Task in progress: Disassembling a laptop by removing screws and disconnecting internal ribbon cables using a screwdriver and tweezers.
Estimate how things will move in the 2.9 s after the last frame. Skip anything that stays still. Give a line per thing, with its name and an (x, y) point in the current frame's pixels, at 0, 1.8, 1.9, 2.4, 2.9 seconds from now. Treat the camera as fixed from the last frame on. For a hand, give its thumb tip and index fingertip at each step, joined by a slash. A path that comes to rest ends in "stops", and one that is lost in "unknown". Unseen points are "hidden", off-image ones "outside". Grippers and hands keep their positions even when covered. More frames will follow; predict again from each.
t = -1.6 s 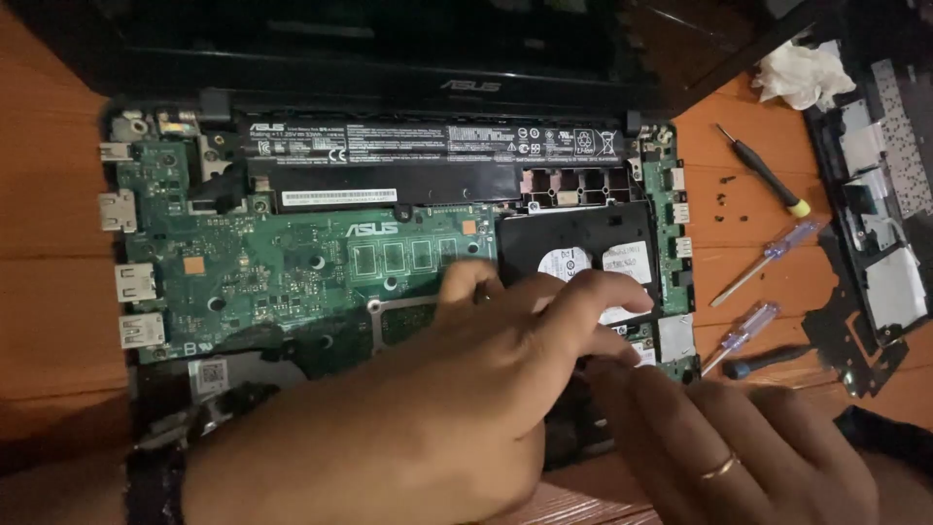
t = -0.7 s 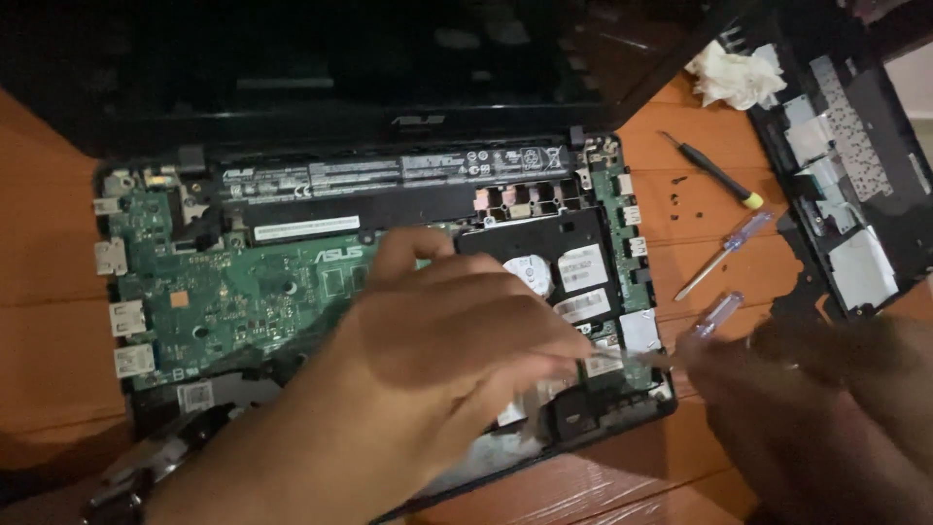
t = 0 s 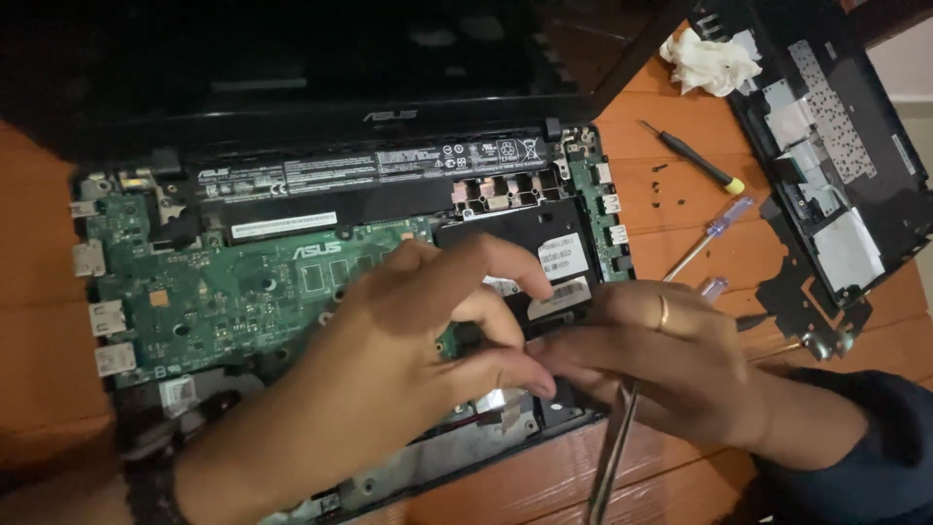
metal tweezers: (615, 437) (484, 419) (482, 420) (473, 421) (469, 424)
silver ribbon cable with tape: (499, 400) (472, 387) (470, 390) (469, 377) (458, 384)
left hand: (550, 384)/(538, 304) (457, 457)/(480, 386) (448, 458)/(468, 393) (456, 469)/(461, 427) (454, 474)/(469, 414)
right hand: (555, 366)/(547, 354) (515, 366)/(519, 359) (527, 361)/(516, 362) (516, 382)/(501, 359) (510, 382)/(495, 361)

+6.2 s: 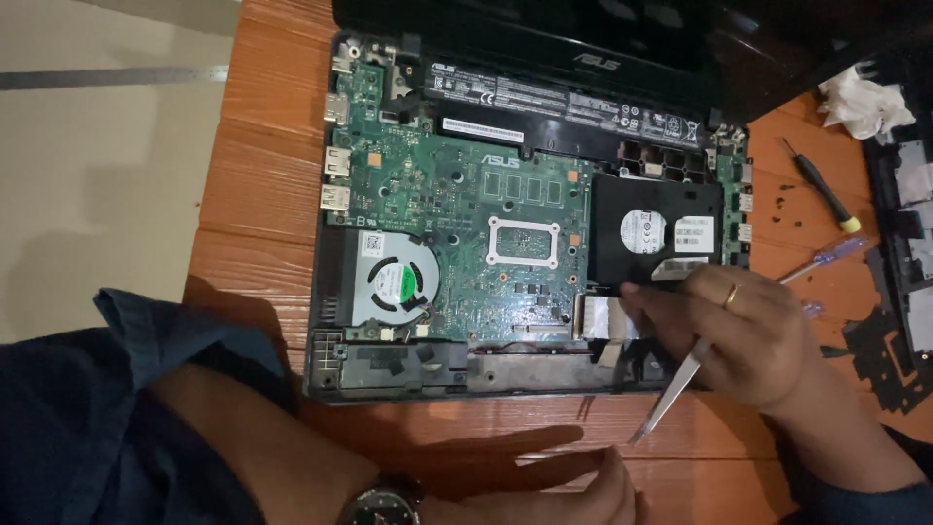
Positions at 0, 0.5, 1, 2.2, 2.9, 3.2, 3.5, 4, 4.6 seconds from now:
metal tweezers: (674, 388) (679, 384) (715, 407) hidden hidden (869, 262) (833, 267) (823, 261) (812, 256)
silver ribbon cable with tape: (611, 318) (611, 318) (640, 307) (715, 307) (699, 311) (711, 309) (708, 306) (707, 306) (717, 308)
left hand: (512, 492)/(517, 464) (598, 519)/(603, 495) (590, 373)/(625, 316) (612, 346)/(628, 326) (588, 347)/(630, 317) (593, 350)/(643, 317) (599, 369)/(647, 327) (607, 368)/(644, 329) (614, 359)/(646, 320)
right hand: (638, 298)/(649, 303) (649, 317)/(624, 284) (671, 341)/(665, 300) outside/(932, 205) outside (852, 223)/(862, 203) (819, 232)/(820, 214) (843, 210)/(840, 197) (801, 222)/(804, 206)

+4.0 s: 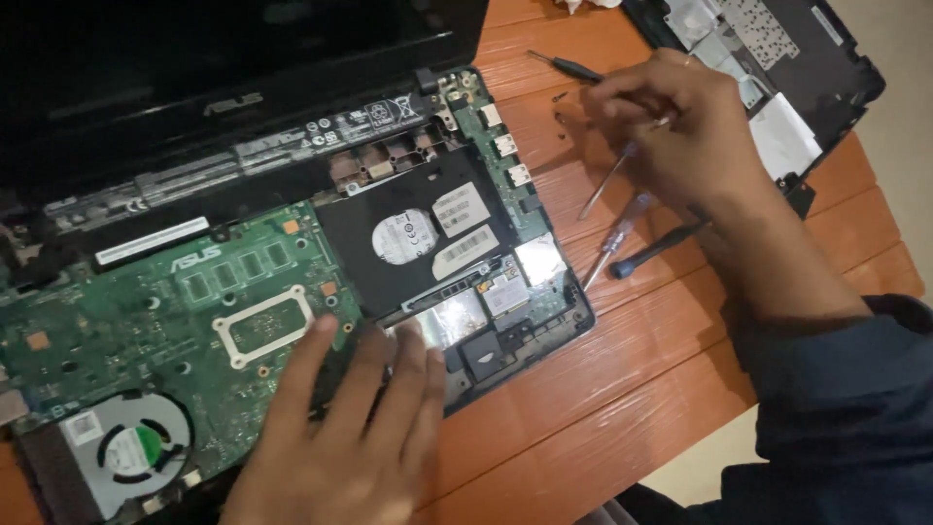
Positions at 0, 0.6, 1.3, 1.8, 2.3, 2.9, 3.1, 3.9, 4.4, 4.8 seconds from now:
metal tweezers: (613, 173) (599, 171) (670, 291) (612, 345) (597, 342) (631, 317) (625, 333) (587, 353) (558, 359) (547, 362)
right hand: (603, 114)/(591, 103) (580, 139)/(570, 124) (604, 276)/(590, 260) (586, 287)/(562, 277) (587, 276)/(585, 265) (583, 270)/(566, 266) (589, 279)/(565, 281) (581, 291)/(543, 262) (578, 289)/(549, 277) (569, 284)/(541, 276)

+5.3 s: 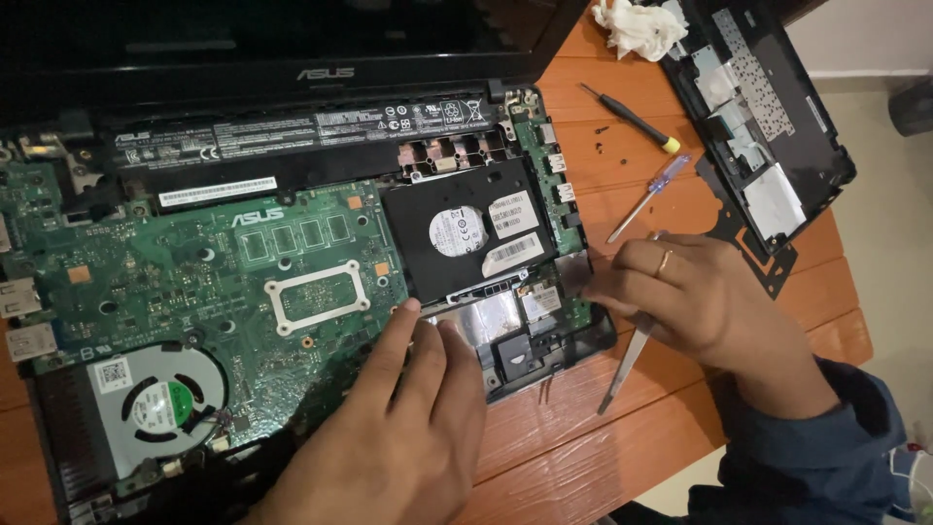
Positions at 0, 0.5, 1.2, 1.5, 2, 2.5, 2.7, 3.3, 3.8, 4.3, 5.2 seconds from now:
metal tweezers: (630, 357) (643, 361) (644, 359) (647, 359) (710, 278) (672, 305) (657, 315) stops
black screwdriver with blue cap: hidden hidden hidden hidden (672, 282) (651, 268) (664, 275) (690, 265) (671, 257) (687, 251) (704, 283)
silver ribbon cable with tape: (485, 319) (485, 319) (486, 319) (486, 318) (481, 320) (456, 312) (456, 312) hidden hidden hidden hidden
left hand: (436, 403)/(456, 347) (433, 401)/(451, 346) (434, 404)/(454, 348) (431, 406)/(454, 348) (433, 407)/(461, 349) (463, 461)/(486, 404) (469, 465)/(502, 419) (601, 316)/(613, 291) (654, 276)/(701, 241) (699, 282)/(756, 252) (724, 300)/(798, 257)
right hand: (598, 297)/(587, 278) (614, 298)/(592, 290) (610, 313)/(601, 295) (608, 316)/(598, 291) (697, 311)/(684, 246) (681, 336)/(661, 297) (672, 301)/(665, 267) (694, 280)/(777, 218) (661, 277)/(725, 225) (668, 271)/(745, 238) (680, 301)/(713, 274)

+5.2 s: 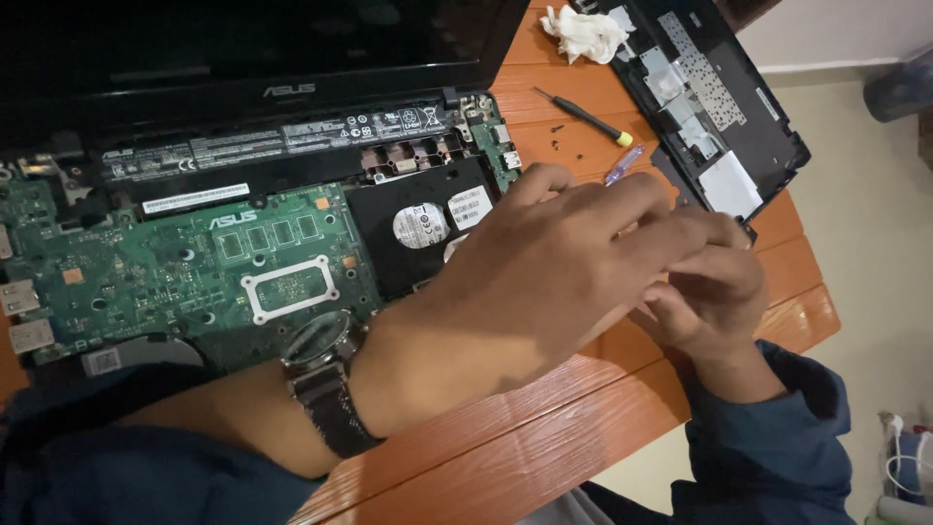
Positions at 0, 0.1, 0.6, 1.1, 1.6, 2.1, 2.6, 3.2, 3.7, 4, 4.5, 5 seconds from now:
black screwdriver with blue cap: (655, 271) (657, 274) (622, 262) (619, 266) (619, 263) (620, 260) (621, 262) (621, 264) (623, 266) (620, 257) (626, 261) (618, 262)
left hand: (652, 276)/(708, 233) (650, 280)/(708, 222) (618, 289)/(651, 224) (583, 279)/(597, 288) (578, 286)/(597, 274) (579, 281)/(585, 267) (582, 280)/(579, 279) (585, 284)/(578, 269) (572, 256)/(574, 271) (562, 262)/(592, 249) (559, 261)/(565, 284) (566, 252)/(575, 259)
right hand: (637, 289)/(663, 261) (646, 284)/(674, 265) (638, 270)/(653, 265) (629, 274)/(670, 268) (642, 266)/(665, 266) (649, 259)/(679, 252) (647, 263)/(685, 247) (648, 267)/(683, 250) (658, 281)/(694, 255) (666, 254)/(692, 249) (651, 267)/(694, 232) (644, 263)/(648, 233)

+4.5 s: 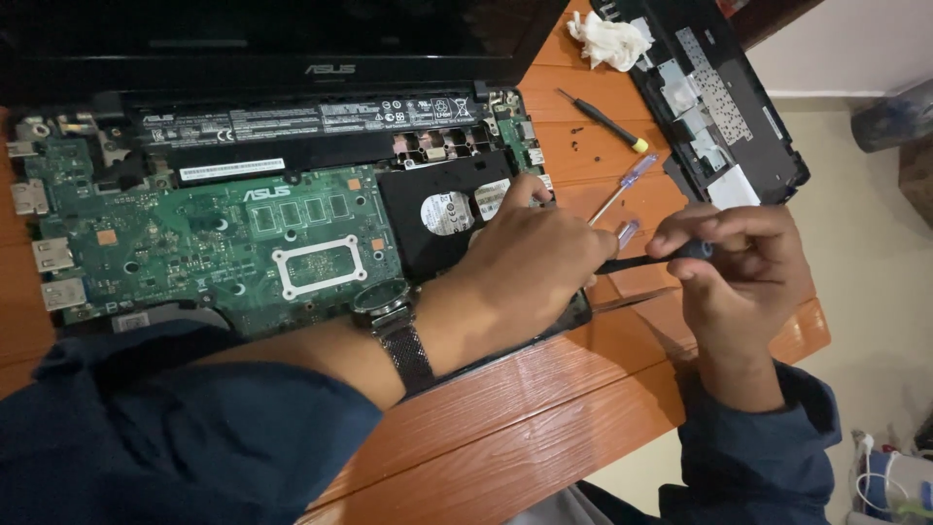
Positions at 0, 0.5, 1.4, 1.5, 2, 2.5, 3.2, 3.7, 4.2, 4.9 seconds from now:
black screwdriver with blue cap: (649, 260) (641, 260) (620, 266) (619, 266) (643, 257) (630, 258) (642, 254) (651, 255) stops
left hand: (585, 254)/(587, 278) (593, 245)/(599, 254) (595, 276)/(571, 292) (580, 261)/(568, 288) (592, 248)/(582, 273) (586, 242)/(588, 269) (586, 268)/(594, 271) (583, 243)/(579, 267) (584, 248)/(577, 273) (588, 243)/(590, 262)
right hand: (673, 266)/(717, 235) (667, 262)/(673, 233) (681, 259)/(667, 256) (682, 258)/(666, 259) (661, 256)/(712, 211) (674, 256)/(685, 228) (694, 246)/(690, 243) (686, 256)/(722, 242) (695, 254)/(703, 240) (697, 251)/(734, 225)

